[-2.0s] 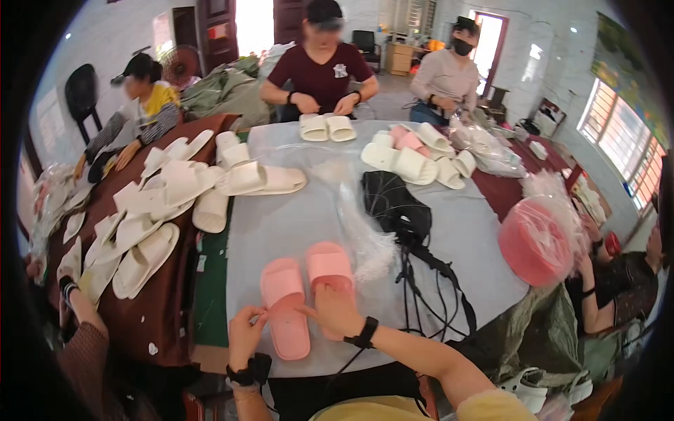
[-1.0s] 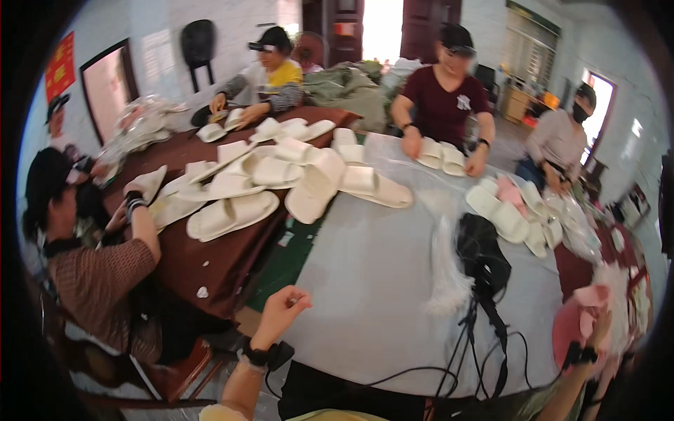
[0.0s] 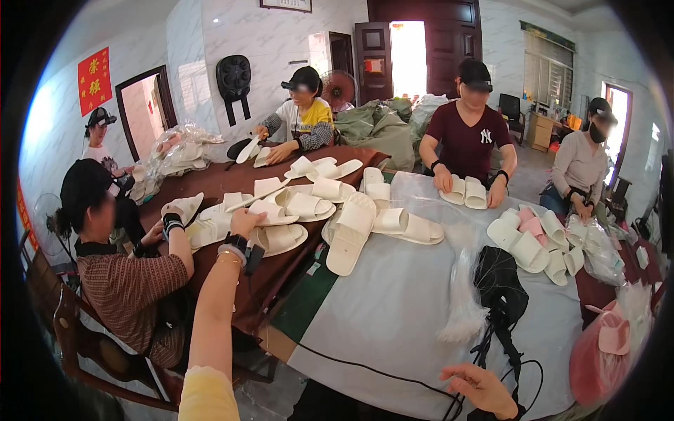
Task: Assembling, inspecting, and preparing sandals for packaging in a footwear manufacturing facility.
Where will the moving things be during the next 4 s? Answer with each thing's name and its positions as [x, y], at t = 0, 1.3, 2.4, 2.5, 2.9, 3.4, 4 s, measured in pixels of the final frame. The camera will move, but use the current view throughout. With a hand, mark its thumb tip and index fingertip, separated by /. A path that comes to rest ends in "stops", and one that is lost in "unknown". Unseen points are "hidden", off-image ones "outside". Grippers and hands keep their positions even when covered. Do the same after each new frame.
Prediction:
white slide sandal: [263, 215] [369, 306] [359, 337] stops
white slide sandal: [258, 196] [375, 371] [402, 359] stops
left hand: [259, 213]/[249, 215] [366, 328]/[365, 318] [417, 308]/[415, 309] [418, 309]/[415, 309] [417, 310]/[414, 310] [421, 309]/[419, 310] [409, 308]/[408, 307]
right hand: [455, 380]/[446, 371] [401, 376]/[412, 353] [239, 416]/[237, 405] [235, 418]/[234, 409] outside outside [201, 419]/[213, 418]

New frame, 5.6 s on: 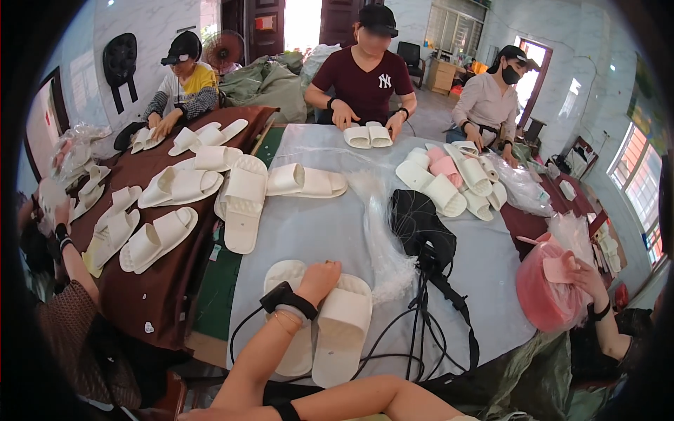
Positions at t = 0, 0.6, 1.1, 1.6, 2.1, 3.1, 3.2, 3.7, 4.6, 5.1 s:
right hand: outside outside outside outside outside outside outside outside outside [236, 403]/[214, 391]

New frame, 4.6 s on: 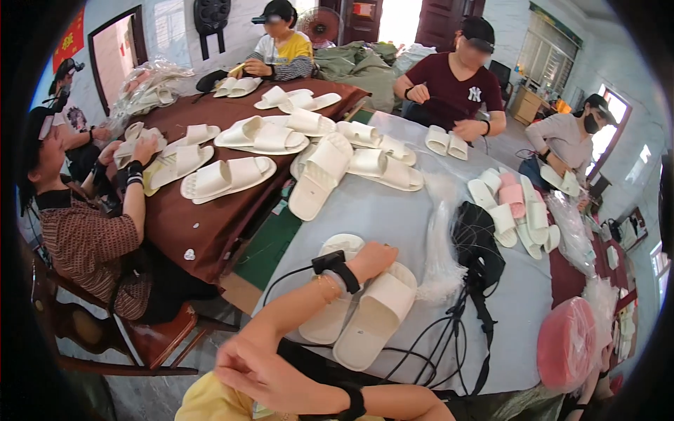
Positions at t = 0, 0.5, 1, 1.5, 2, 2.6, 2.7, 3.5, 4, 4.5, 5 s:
thin clear plastic tie: hidden hidden hidden [377, 307] [374, 336] [355, 323] [355, 337] [367, 334] [355, 348] [395, 307] [389, 290]
left hand: [388, 259]/[388, 258] [384, 256]/[383, 255] [334, 254]/[340, 250] [343, 315]/[350, 311] [348, 339]/[348, 337] [317, 324]/[316, 320] [337, 332]/[337, 329] [356, 343]/[352, 323] [345, 350]/[342, 350] [364, 317]/[370, 321] [382, 309]/[389, 309]
right hand: [219, 375]/[215, 361] [254, 350]/[237, 332] [387, 321]/[382, 311] [405, 299]/[402, 292] [411, 327]/[406, 324] [398, 341]/[398, 333] [375, 350]/[374, 341] [377, 337]/[373, 342] [372, 346]/[369, 351] [420, 296]/[409, 295] [393, 272]/[397, 279]

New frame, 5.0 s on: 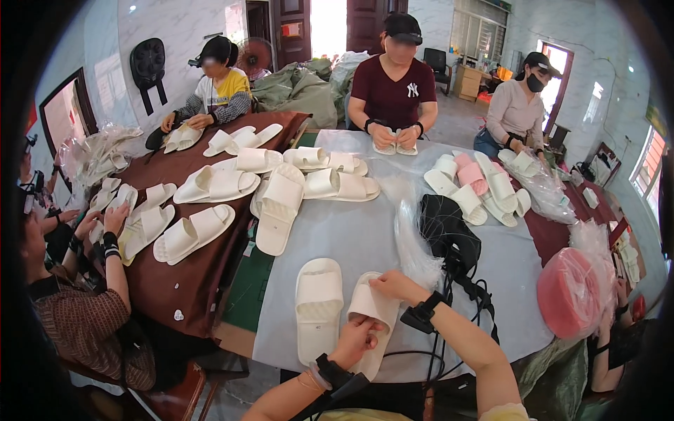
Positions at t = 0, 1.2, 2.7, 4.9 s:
thin clear plastic tie: [373, 299] [360, 304] [318, 290] [329, 289]
left hand: [371, 318]/[378, 317] [338, 327]/[348, 327] [315, 304]/[317, 305] [278, 394]/[293, 373]
right hand: [371, 282]/[378, 287] [382, 263]/[377, 265] [322, 273]/[321, 277] [332, 290]/[332, 288]

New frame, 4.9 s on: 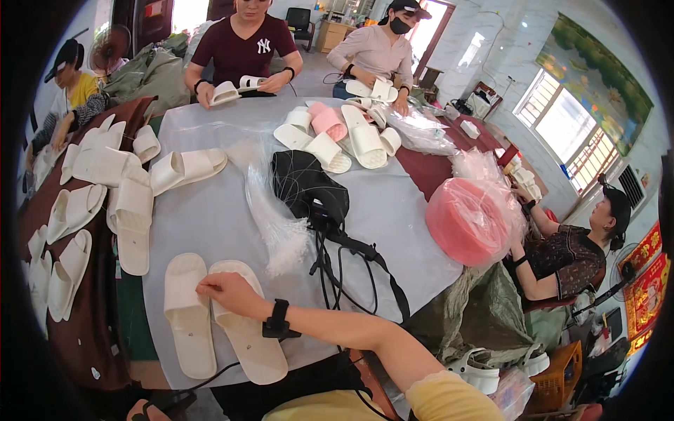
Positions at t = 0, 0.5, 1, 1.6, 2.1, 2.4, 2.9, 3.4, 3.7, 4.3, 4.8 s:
white slide sandal: [190, 314] [190, 314] [190, 314] [192, 320] [210, 345] stops
thin clear plastic tie: [198, 289] [199, 288] [198, 290] [206, 275] [213, 261] [209, 261] [212, 267] [213, 267] [212, 269] [213, 267] [239, 249]
right hand: [201, 289]/[202, 288] [202, 290]/[203, 288] [204, 287]/[203, 288] [218, 261]/[211, 266] [224, 252]/[216, 253] [220, 265]/[213, 259] [222, 272]/[223, 269] [218, 273]/[220, 269] [218, 275]/[220, 271] [217, 272]/[217, 270] [271, 239]/[276, 233]

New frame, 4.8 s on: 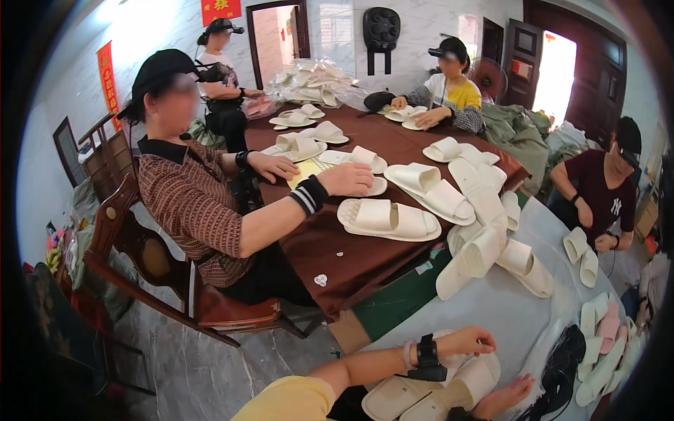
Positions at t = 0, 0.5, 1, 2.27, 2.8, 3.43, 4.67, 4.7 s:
right hand: [522, 377]/[526, 376] [498, 358]/[496, 360] [498, 358]/[494, 361] [502, 359]/[500, 361] [498, 359]/[496, 360] [496, 359]/[493, 364] stops

